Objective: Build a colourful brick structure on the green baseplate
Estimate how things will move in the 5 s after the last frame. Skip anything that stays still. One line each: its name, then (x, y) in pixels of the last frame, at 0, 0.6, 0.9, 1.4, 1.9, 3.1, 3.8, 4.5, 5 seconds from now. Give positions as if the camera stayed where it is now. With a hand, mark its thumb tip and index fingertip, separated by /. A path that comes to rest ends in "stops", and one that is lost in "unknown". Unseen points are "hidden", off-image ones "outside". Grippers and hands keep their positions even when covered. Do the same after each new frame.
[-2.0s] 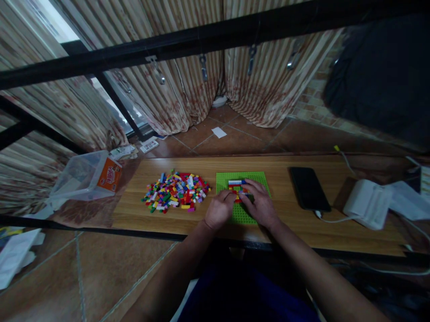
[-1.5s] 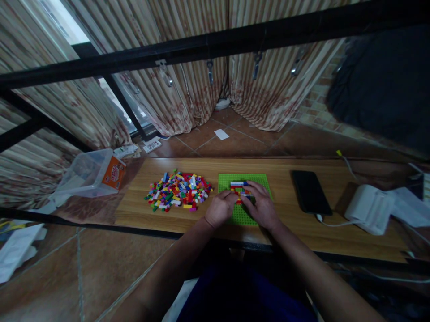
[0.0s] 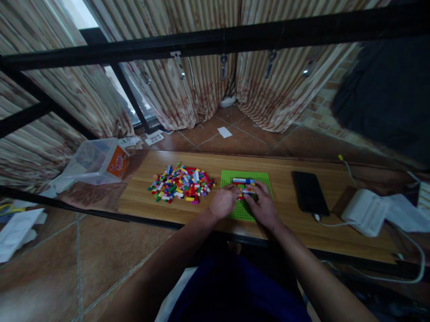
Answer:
left hand: (236, 195)/(239, 200) (234, 195)/(236, 198) (235, 195)/(237, 198) (234, 194)/(237, 196) (235, 195)/(237, 195) (237, 189)/(231, 181) (238, 191)/(231, 183) (236, 196)/(232, 188) (236, 189)/(234, 188)

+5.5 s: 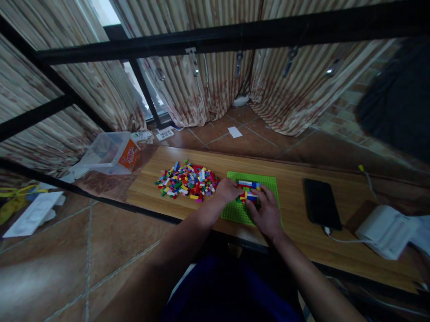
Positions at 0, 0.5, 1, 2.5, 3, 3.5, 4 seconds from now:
red brick: hidden hidden hidden (207, 194) (200, 201) (191, 196) (211, 202)
left hand: (241, 192)/(238, 192) (219, 195)/(222, 194) (192, 205)/(193, 202) (205, 202)/(208, 200) (201, 205)/(204, 206) (193, 199)/(195, 200) (212, 206)/(214, 209)
right hand: (247, 201)/(251, 190) (248, 201)/(251, 191) (248, 202)/(251, 192) (208, 195)/(210, 190) (204, 196)/(205, 195) (209, 183)/(207, 179) (214, 209)/(210, 195)

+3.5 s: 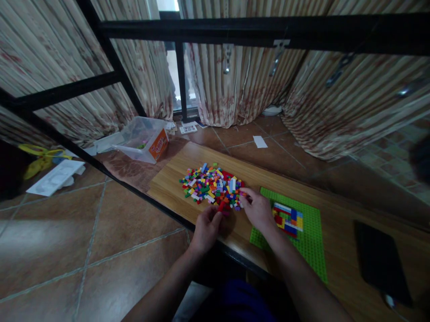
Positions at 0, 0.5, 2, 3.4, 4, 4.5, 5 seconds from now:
red brick: (221, 207) (246, 222) hidden hidden hidden hidden hidden
small light blue brick: hidden hidden hidden (238, 207) (235, 207) (239, 214) (240, 216)
left hand: (225, 212)/(225, 213) (248, 228)/(247, 230) (221, 208)/(221, 199) (244, 210)/(240, 206) (236, 212)/(235, 202) (240, 219)/(241, 213) (241, 222)/(239, 216)
right hand: (242, 197)/(238, 190) (248, 231)/(246, 213) (246, 215)/(241, 209) (244, 209)/(241, 209) (245, 203)/(240, 204) (243, 207)/(237, 213) (244, 210)/(239, 217)

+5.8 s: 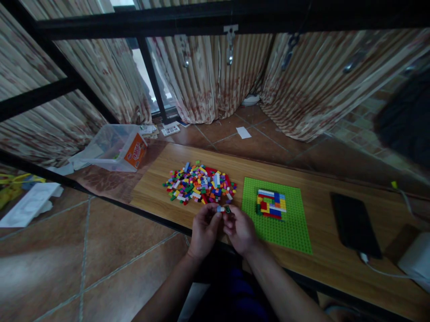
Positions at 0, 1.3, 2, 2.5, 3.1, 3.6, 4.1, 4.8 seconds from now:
small white brick: hidden hidden (229, 194) (233, 208) (264, 223) (264, 212) stops
small dark green brick: (228, 210) (226, 192) hidden hidden hidden hidden hidden hidden
left hand: (222, 212)/(221, 207) (219, 211)/(216, 206) (219, 210)/(219, 197) (236, 211)/(234, 212) (252, 232)/(248, 232) (247, 226)/(243, 227) (245, 225)/(245, 222) (252, 213)/(255, 213)
right hand: (228, 204)/(225, 210) (222, 195)/(223, 195) (230, 187)/(227, 190) (234, 209)/(231, 209) (264, 224)/(260, 223) (264, 213)/(262, 213) (266, 214)/(261, 212) (271, 223)/(260, 211)

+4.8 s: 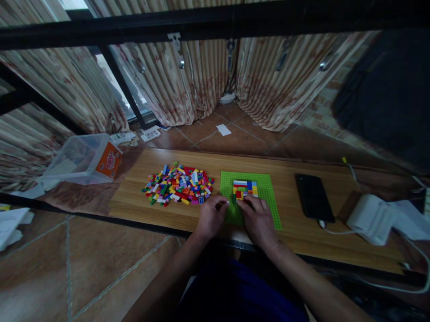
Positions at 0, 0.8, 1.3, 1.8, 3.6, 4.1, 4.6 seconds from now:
left hand: (227, 204)/(230, 204) (234, 201)/(237, 203) (233, 200)/(235, 204) (230, 204)/(235, 199) (225, 198)/(230, 190) (230, 198)/(238, 194) (231, 193)/(237, 192)
right hand: (245, 210)/(235, 201) (250, 208)/(241, 201) (245, 211)/(235, 200) (256, 209)/(247, 198) (273, 209)/(268, 204) stops

